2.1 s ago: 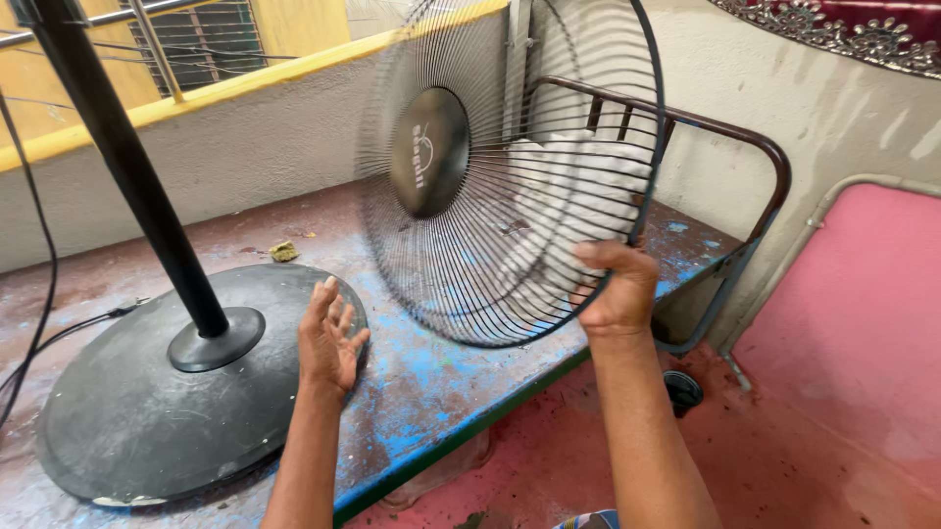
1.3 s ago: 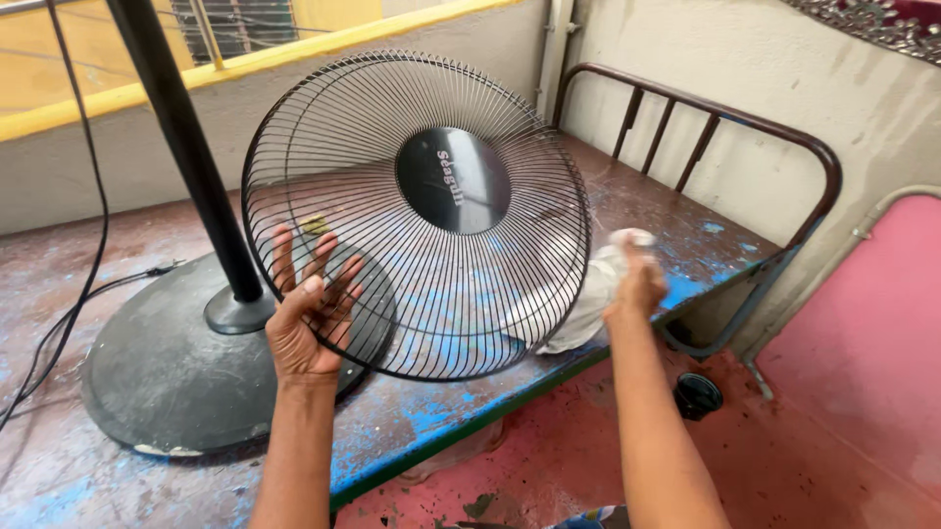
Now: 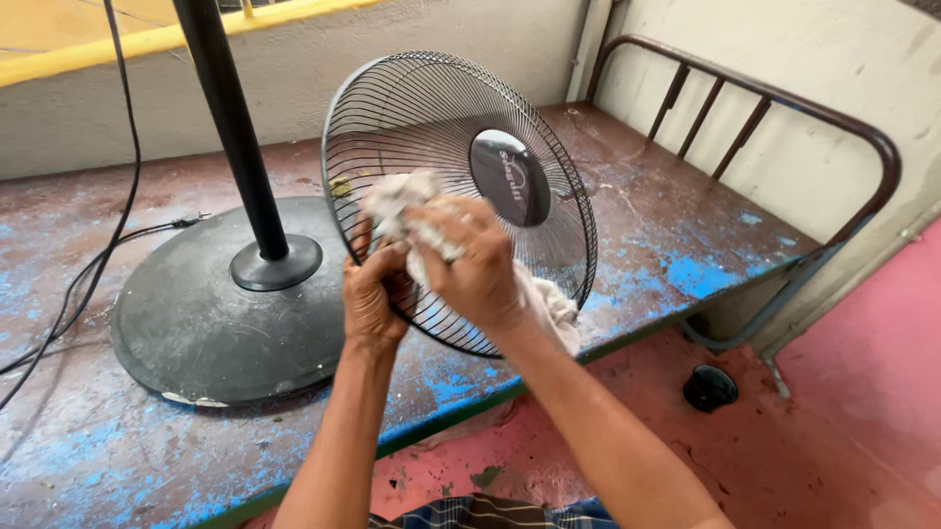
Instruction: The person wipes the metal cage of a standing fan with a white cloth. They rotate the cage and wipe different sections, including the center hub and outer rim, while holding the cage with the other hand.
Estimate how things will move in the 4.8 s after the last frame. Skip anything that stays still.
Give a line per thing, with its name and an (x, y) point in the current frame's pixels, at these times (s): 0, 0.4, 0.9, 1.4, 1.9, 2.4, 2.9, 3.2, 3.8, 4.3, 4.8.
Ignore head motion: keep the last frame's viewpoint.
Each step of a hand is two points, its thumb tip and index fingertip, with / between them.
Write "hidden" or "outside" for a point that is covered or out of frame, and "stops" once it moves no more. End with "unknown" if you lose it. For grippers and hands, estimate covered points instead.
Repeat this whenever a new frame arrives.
black wire fan cage: (468, 198) (475, 217) (473, 247) (463, 241) (459, 243) (465, 248) (400, 268) (453, 250) (461, 244) stops
white cloth: (419, 228) (416, 250) (427, 252) (487, 178) (456, 225) (418, 234) (392, 233) (395, 273) (382, 291) (402, 251) (445, 214)
left hand: (400, 259)/(377, 201) (392, 253)/(375, 212) (393, 269)/(376, 236) (401, 268)/(377, 236) (400, 267)/(387, 239) (346, 258)/(368, 240) (267, 303)/(298, 273) (335, 266)/(367, 243) (345, 263)/(366, 236) (345, 264)/(368, 239) (332, 257)/(368, 226)
right hand: (421, 240)/(416, 214) (415, 278)/(413, 239) (435, 268)/(429, 256) (498, 132)/(507, 118) (509, 169)/(514, 158) (415, 258)/(415, 233) (395, 238)/(391, 227) (414, 307)/(401, 291) (403, 307)/(387, 291) (398, 288)/(390, 274) (437, 258)/(440, 217)

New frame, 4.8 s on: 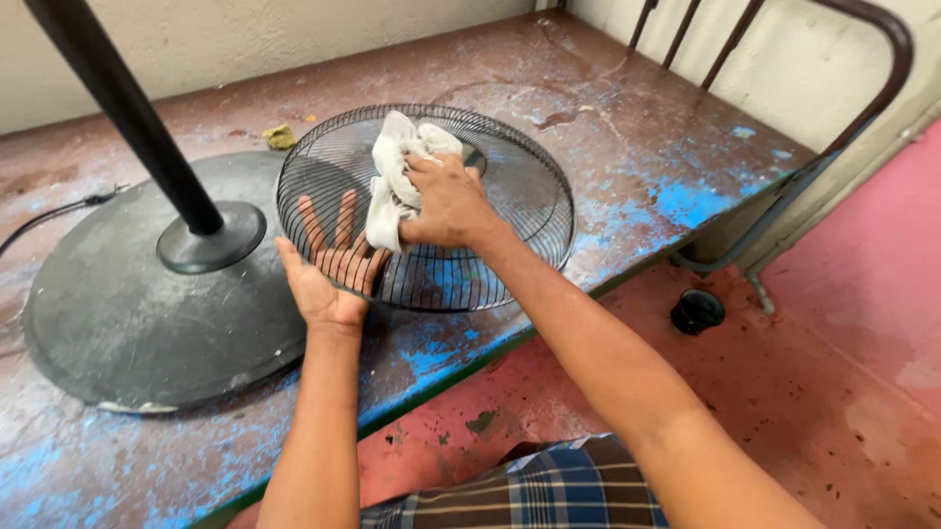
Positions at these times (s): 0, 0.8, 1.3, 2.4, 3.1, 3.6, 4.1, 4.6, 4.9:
black wire fan cage: (426, 203) (434, 202) (433, 204) (444, 207) (439, 201) (423, 211) (442, 213) stops
white cloth: (400, 170) (357, 180) (361, 166) (414, 172) (321, 231) (425, 167) (391, 186) (366, 206) (343, 220)
left hand: (273, 237)/(309, 195) (295, 241)/(327, 203) (288, 243)/(323, 203) (292, 235)/(330, 195) (313, 224)/(326, 199) (288, 244)/(326, 193) (291, 237)/(338, 203) (298, 235)/(342, 203) (290, 239)/(326, 208)
right hand: (398, 223)/(394, 174) (355, 204)/(367, 185) (363, 169)/(378, 151) (423, 179)/(420, 158) (375, 205)/(365, 194) (431, 186)/(440, 164) (408, 187)/(412, 174) (389, 199)/(400, 190) (350, 258)/(362, 234)

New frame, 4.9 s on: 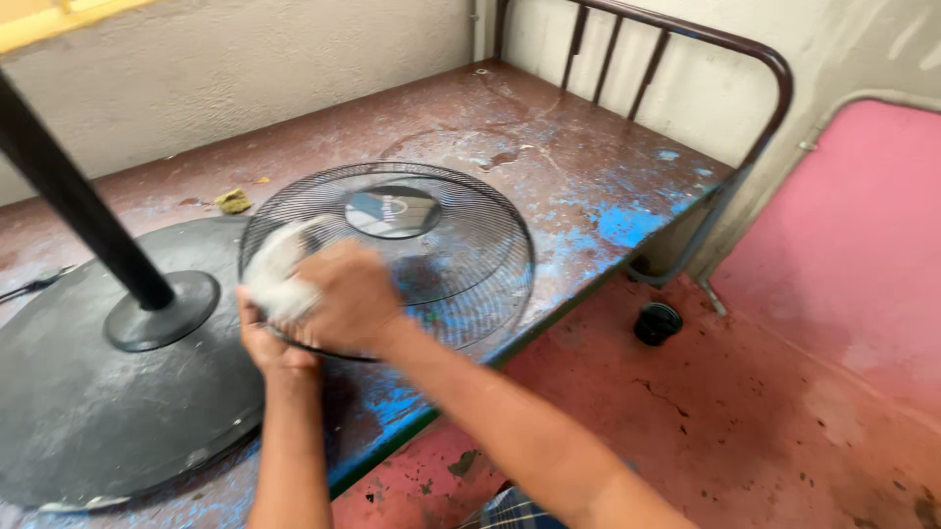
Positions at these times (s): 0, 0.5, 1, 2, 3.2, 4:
white cloth: (284, 272) (387, 219) (383, 198) (374, 208) (254, 323) (354, 205)
left hand: (235, 296)/(270, 261) (240, 289)/(287, 251) (230, 289)/(277, 253) (248, 302)/(270, 249) (246, 274)/(272, 253) (241, 279)/(280, 246)
right hand: (294, 308)/(305, 284) (403, 229)/(411, 216) (387, 209)/(392, 204) (378, 228)/(385, 205) (292, 315)/(282, 301) (340, 215)/(375, 206)

